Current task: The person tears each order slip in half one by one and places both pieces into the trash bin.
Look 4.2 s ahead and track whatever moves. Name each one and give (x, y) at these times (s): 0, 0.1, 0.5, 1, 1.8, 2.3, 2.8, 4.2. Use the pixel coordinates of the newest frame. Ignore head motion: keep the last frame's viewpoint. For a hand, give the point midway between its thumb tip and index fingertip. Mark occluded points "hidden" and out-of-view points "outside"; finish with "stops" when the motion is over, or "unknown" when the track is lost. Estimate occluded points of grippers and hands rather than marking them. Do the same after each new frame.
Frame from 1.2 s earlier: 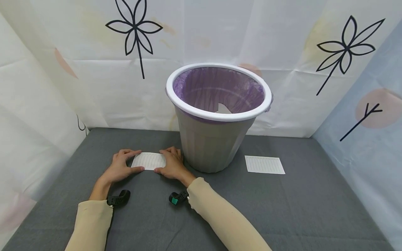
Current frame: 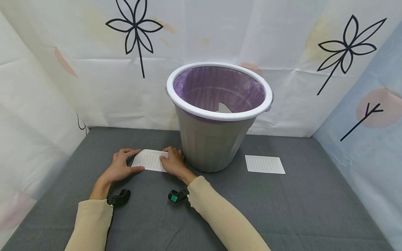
white printed order slip: (150, 160) (150, 160) (150, 161) (150, 164) (147, 166) (158, 167) (192, 169) (217, 166)
left hand: (140, 160) (140, 160) (140, 157) (138, 158) (136, 158) (146, 158) (177, 160) (209, 157)
right hand: (160, 155) (160, 155) (159, 156) (158, 157) (156, 160) (168, 161) (202, 160) (227, 160)

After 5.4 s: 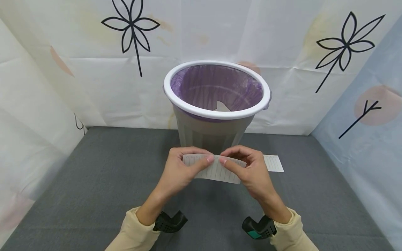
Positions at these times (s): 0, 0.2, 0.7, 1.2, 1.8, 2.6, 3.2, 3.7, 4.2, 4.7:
white printed order slip: (214, 169) (215, 169) (215, 172) (213, 172) (212, 173) (195, 166) (177, 156) (170, 154) (129, 106) (136, 51)
white half slip of paper: hidden hidden hidden hidden hidden (222, 168) (233, 161) (242, 156) (287, 120) (298, 63)
left hand: (212, 159) (213, 160) (213, 160) (212, 161) (211, 161) (199, 152) (180, 141) (173, 136) (131, 86) (137, 31)
right hand: (221, 160) (218, 160) (217, 161) (215, 162) (214, 163) (222, 157) (237, 149) (250, 143) (296, 101) (306, 40)

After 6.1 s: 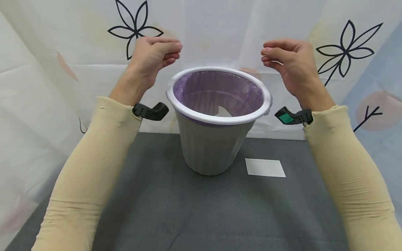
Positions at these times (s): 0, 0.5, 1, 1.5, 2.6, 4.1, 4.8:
white printed order slip: (265, 167) (265, 167) (265, 167) (265, 167) (265, 167) (270, 176) (261, 173)
left hand: (180, 44) (154, 90) (156, 131) (161, 137) (228, 180) (260, 180) (249, 173)
right hand: (263, 48) (283, 90) (269, 133) (267, 140) (273, 162) (270, 172) (265, 167)

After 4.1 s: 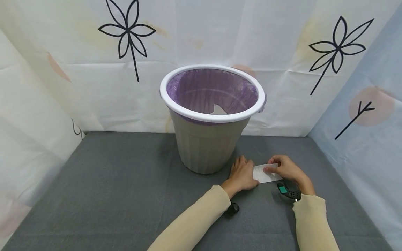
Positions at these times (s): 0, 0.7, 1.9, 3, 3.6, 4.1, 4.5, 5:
white printed order slip: (265, 174) (256, 170) (215, 167) (214, 170) (212, 174) (211, 174) (209, 174) (202, 172)
left hand: (256, 177) (245, 171) (203, 163) (212, 160) (212, 162) (210, 163) (209, 162) (203, 158)
right hand: (266, 169) (260, 164) (227, 161) (219, 161) (215, 164) (213, 166) (213, 166) (216, 164)

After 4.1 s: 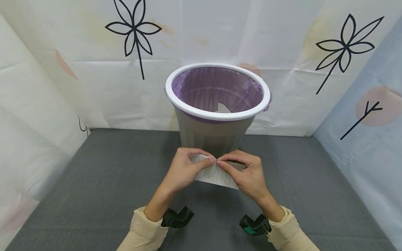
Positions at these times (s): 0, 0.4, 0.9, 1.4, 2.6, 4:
white printed order slip: (216, 172) (214, 172) (207, 170) (191, 161) (132, 125) (209, 57)
white half slip of paper: hidden hidden hidden (221, 161) (287, 136) (238, 62)
left hand: (215, 161) (214, 161) (207, 156) (194, 148) (134, 109) (212, 38)
right hand: (218, 164) (217, 164) (220, 162) (228, 158) (291, 122) (240, 34)

